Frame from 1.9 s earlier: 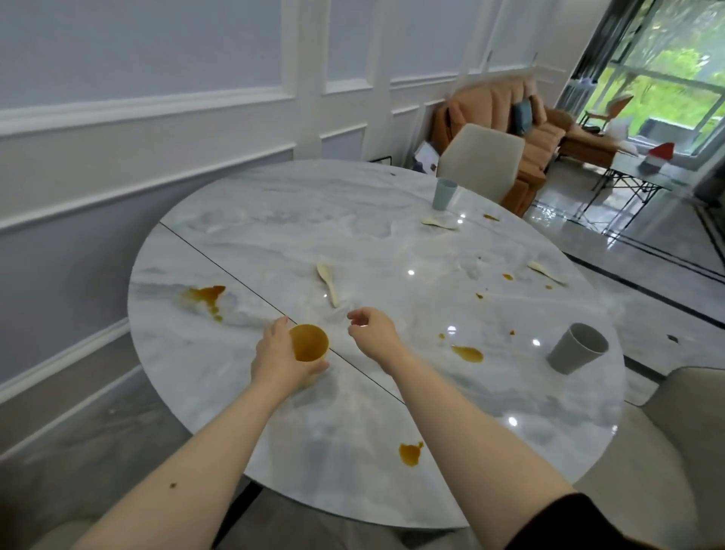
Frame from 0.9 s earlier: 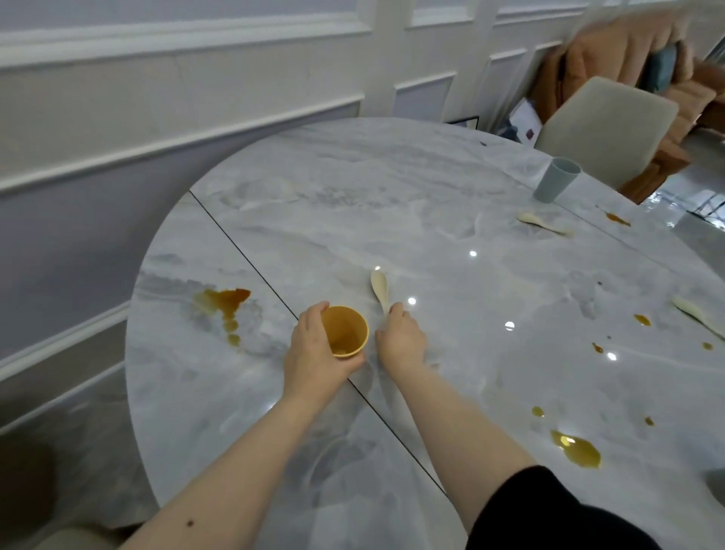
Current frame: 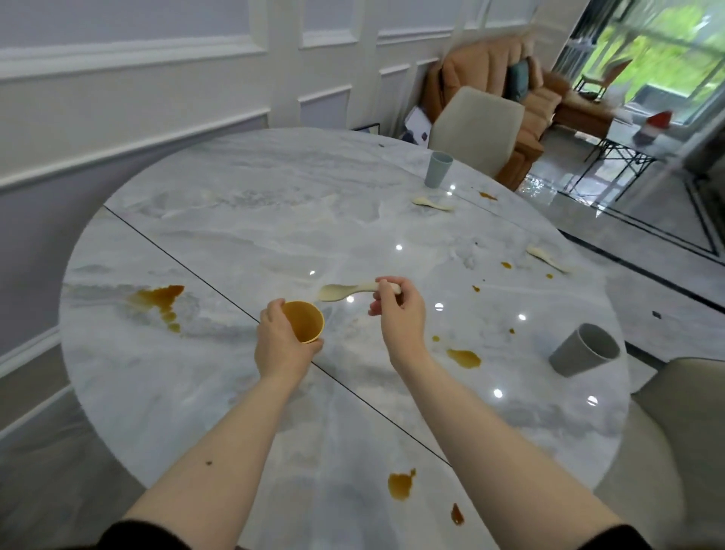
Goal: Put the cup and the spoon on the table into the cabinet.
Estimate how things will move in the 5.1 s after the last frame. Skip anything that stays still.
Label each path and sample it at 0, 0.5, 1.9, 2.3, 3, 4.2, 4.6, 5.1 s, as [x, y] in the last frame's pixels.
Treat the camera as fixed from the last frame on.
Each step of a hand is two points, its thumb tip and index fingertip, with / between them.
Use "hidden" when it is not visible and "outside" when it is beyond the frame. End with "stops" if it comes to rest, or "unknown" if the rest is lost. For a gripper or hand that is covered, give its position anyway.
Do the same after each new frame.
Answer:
yellow cup: [302, 324] [367, 351] [543, 321] [567, 296] [568, 259] [549, 261] [565, 263] [580, 303]
cream spoon: [353, 290] [394, 360] [554, 321] [577, 295] [571, 257] [552, 260] [567, 262] [583, 299]
cream spoon: [546, 260] [546, 260] [546, 260] [546, 260] [545, 257] [546, 257] [574, 257] [604, 279]
left hand: [323, 338]/[281, 298] [392, 373]/[350, 320] [568, 336]/[526, 290] [593, 310]/[551, 266] [588, 266]/[552, 243] [568, 267]/[535, 246] [586, 272]/[551, 245] [606, 314]/[562, 282]
right hand: [386, 284]/[377, 283] [414, 343]/[408, 344] [614, 303]/[603, 301] [656, 274]/[642, 272] [594, 263]/[585, 264] [588, 273]/[579, 270] [618, 259]/[611, 261] [679, 279]/[676, 273]

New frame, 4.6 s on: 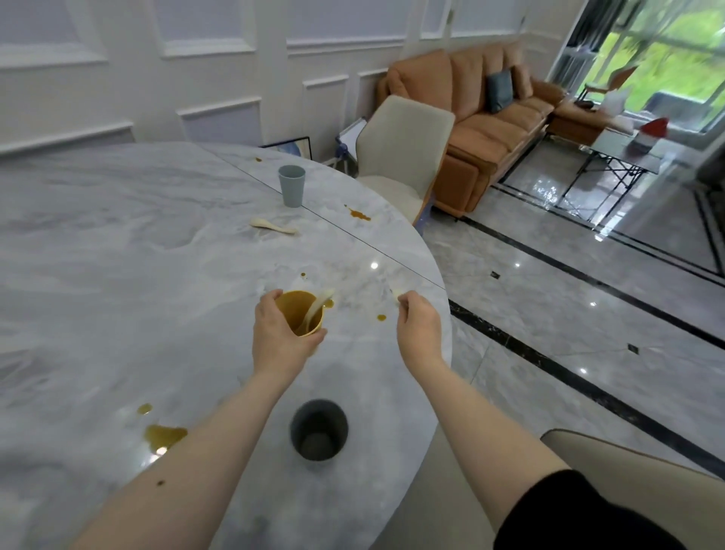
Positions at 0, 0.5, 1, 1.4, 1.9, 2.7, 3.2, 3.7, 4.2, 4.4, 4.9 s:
yellow cup: [298, 314] [247, 383] [240, 409] [237, 419] [246, 422] [85, 444] outside hidden hidden hidden hidden
gray cup: [319, 430] [319, 430] [319, 430] [319, 430] [318, 431] [197, 395] outside hidden hidden hidden hidden
cream spoon: [314, 311] [270, 376] [263, 400] [259, 409] [267, 414] [109, 423] outside hidden hidden hidden hidden
cream spoon: [397, 296] [349, 353] [318, 440] [330, 436] [325, 437] [210, 388] outside hidden hidden hidden hidden
left hand: [326, 327]/[282, 288] [283, 400]/[226, 349] [276, 428]/[217, 373] [271, 432]/[213, 383] [281, 434]/[223, 389] [140, 432]/[29, 424] unknown
right hand: [406, 305]/[400, 307] [371, 353]/[367, 344] [340, 419]/[334, 413] [337, 425]/[333, 413] [301, 471]/[327, 397] [171, 429]/[196, 352] outside unknown

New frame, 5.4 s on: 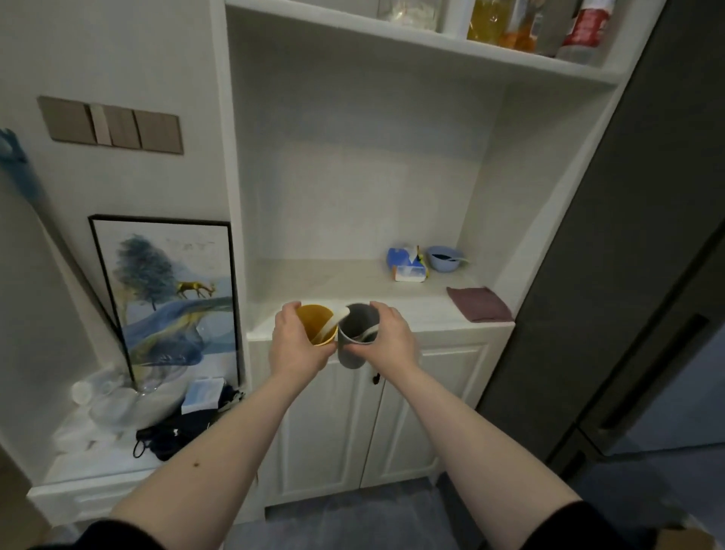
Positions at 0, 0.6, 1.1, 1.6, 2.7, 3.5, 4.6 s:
yellow cup: [315, 325] [313, 255] [295, 238] [288, 235] [298, 226] [282, 242] hidden
gray cup: [358, 332] [337, 274] [322, 258] [309, 255] [306, 247] [306, 247] hidden
cream spoon: [331, 324] [321, 260] [301, 241] [294, 236] hidden hidden hidden
cream spoon: [368, 332] [348, 262] [329, 244] hidden hidden hidden hidden
left hand: [340, 338]/[298, 297] [329, 270]/[298, 250] [306, 254]/[286, 242] [297, 253]/[276, 236] [282, 239]/[282, 237] [58, 403]/[67, 384] unknown
right hand: [341, 339]/[371, 298] [332, 267]/[346, 244] [314, 246]/[329, 228] [302, 243]/[315, 228] [295, 240]/[289, 231] [125, 348]/[112, 338] unknown

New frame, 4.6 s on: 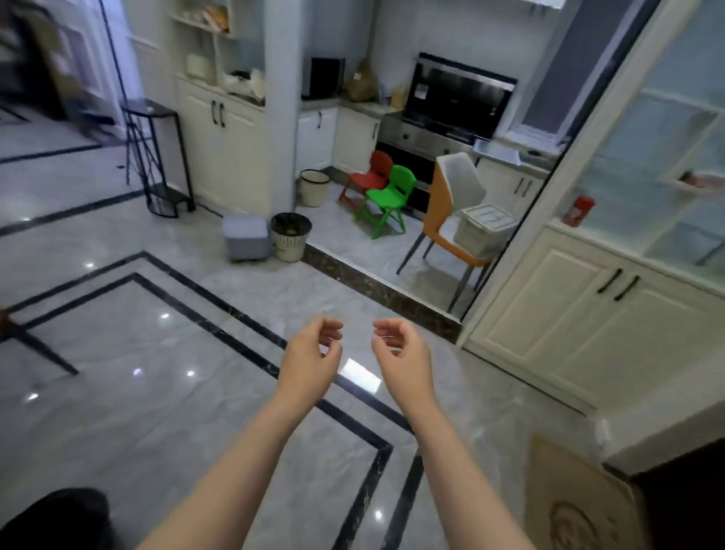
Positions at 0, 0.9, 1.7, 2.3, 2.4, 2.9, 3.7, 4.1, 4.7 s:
left hand: [335, 337]/[343, 323] [131, 166]/[132, 157] outside outside outside outside outside outside outside
right hand: [374, 333]/[372, 322] [155, 166]/[150, 161] outside outside outside outside outside outside outside

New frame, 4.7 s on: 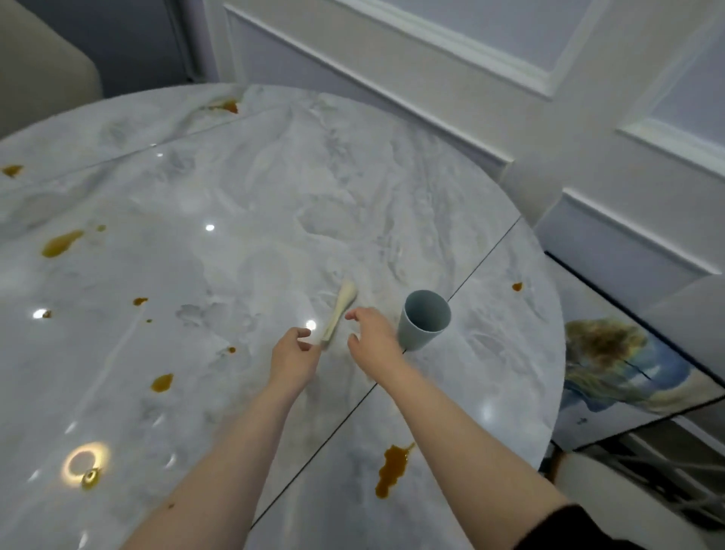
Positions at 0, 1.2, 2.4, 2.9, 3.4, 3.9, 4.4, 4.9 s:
light blue cup: [423, 319] [423, 319] [413, 318] [299, 366] outside hidden hidden hidden
cream spoon: [340, 310] [349, 281] [439, 320] [328, 368] outside hidden hidden hidden
left hand: [316, 346]/[310, 335] [332, 283]/[338, 291] [446, 339]/[412, 305] [342, 389]/[282, 357] outside unknown
right hand: [356, 333]/[346, 314] [365, 293]/[354, 285] [443, 314]/[443, 299] [369, 381]/[349, 361] outside unknown

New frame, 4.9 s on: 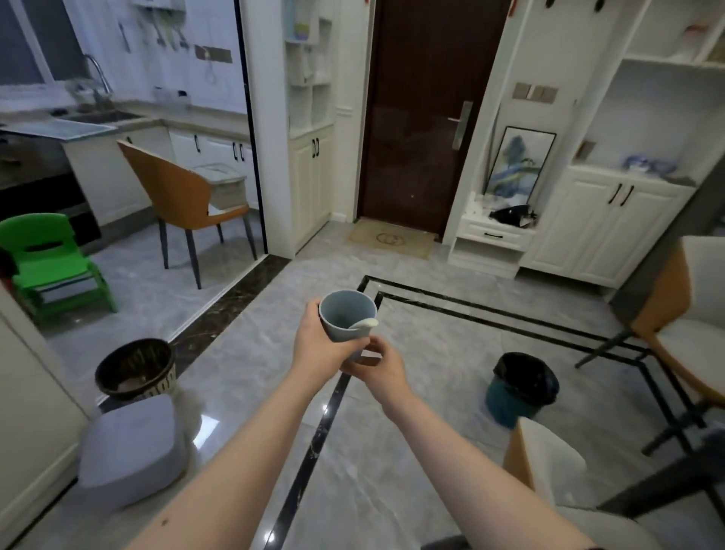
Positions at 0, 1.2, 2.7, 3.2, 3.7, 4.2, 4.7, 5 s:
light blue cup: [348, 320] [468, 180] [626, 161] [624, 152] [608, 151] [605, 150] [596, 152] [596, 153]
cream spoon: [362, 324] [476, 172] [635, 155] [632, 147] [618, 145] [615, 144] [607, 145] [608, 145]
left hand: [371, 338]/[338, 299] [474, 181]/[470, 170] [631, 160]/[628, 155] [629, 153]/[624, 146] [616, 151]/[607, 146] [610, 148]/[604, 150] [596, 153]/[598, 148] [599, 155]/[601, 152]
right hand: [337, 361]/[351, 341] [460, 200]/[471, 196] [616, 174]/[624, 173] [617, 161]/[624, 160] [605, 156]/[608, 156] [600, 160]/[604, 157] [597, 158]/[599, 154] [601, 160]/[604, 158]

